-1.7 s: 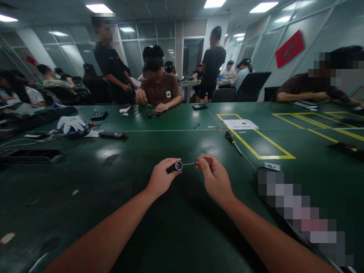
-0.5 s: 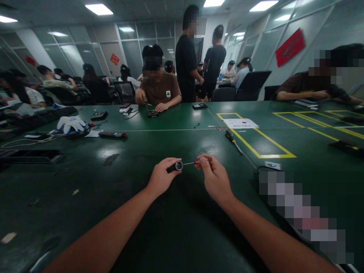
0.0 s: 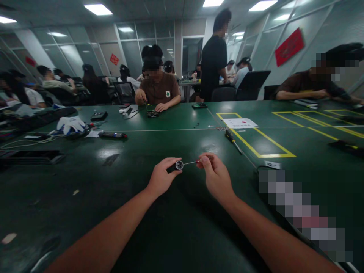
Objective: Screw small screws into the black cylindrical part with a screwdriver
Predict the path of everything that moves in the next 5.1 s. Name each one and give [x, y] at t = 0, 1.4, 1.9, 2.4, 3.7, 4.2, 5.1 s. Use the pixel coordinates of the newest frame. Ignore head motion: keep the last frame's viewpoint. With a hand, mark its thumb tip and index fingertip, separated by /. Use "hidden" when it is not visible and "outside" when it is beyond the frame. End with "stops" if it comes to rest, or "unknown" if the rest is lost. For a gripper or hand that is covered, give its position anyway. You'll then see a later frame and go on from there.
small red-handled screwdriver: [197, 162] [196, 161] [196, 161] [195, 162] [188, 170] [193, 163] [194, 163]
right hand: [203, 156]/[199, 158] [203, 153]/[200, 159] [203, 156]/[199, 158] [199, 159]/[196, 159] [192, 166]/[185, 173] [197, 159]/[194, 160] [197, 161]/[193, 160]

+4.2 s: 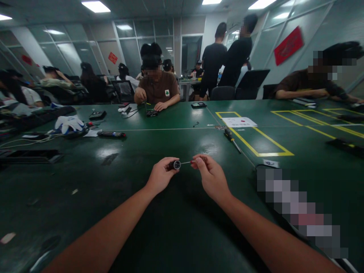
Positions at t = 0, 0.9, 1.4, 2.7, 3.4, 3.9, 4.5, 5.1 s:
right hand: [197, 157]/[193, 159] [196, 160]/[193, 159] [198, 160]/[195, 161] [191, 168]/[186, 166] [192, 166]/[189, 165] [193, 166]/[189, 164] [193, 165]/[191, 164] [192, 166]/[188, 166]

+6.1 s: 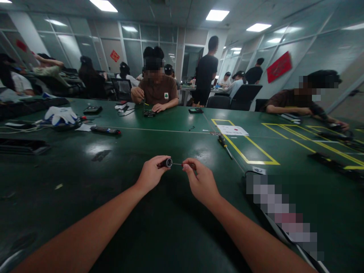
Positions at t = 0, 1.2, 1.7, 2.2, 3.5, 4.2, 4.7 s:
right hand: [186, 165]/[183, 164] [187, 163]/[184, 164] [185, 165]/[182, 165] [187, 163]/[184, 164] [187, 163]/[185, 163] [191, 157]/[189, 159] [195, 156]/[191, 157]

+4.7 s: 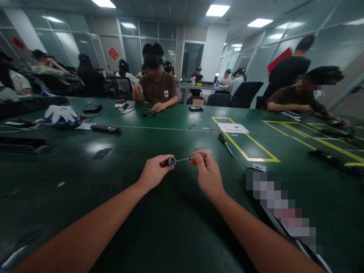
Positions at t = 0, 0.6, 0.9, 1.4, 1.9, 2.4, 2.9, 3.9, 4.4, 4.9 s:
right hand: [196, 153]/[192, 154] [190, 159]/[185, 165] [191, 156]/[191, 157] [199, 151]/[195, 155] [194, 156]/[190, 156] [187, 162]/[183, 166] [194, 153]/[191, 156] [190, 160]/[187, 159] [188, 161]/[185, 159] [191, 158]/[188, 157]

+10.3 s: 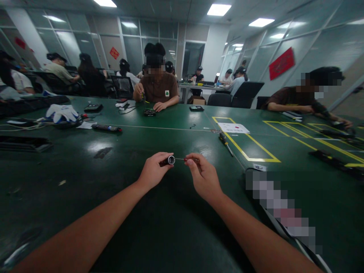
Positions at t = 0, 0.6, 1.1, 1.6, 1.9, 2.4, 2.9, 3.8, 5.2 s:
right hand: [189, 160]/[186, 158] [190, 159]/[187, 158] [187, 161]/[182, 163] [196, 151]/[192, 156] [201, 150]/[196, 154] [195, 153]/[190, 155] [187, 160]/[185, 161] [194, 154]/[190, 157] [198, 153]/[193, 155]

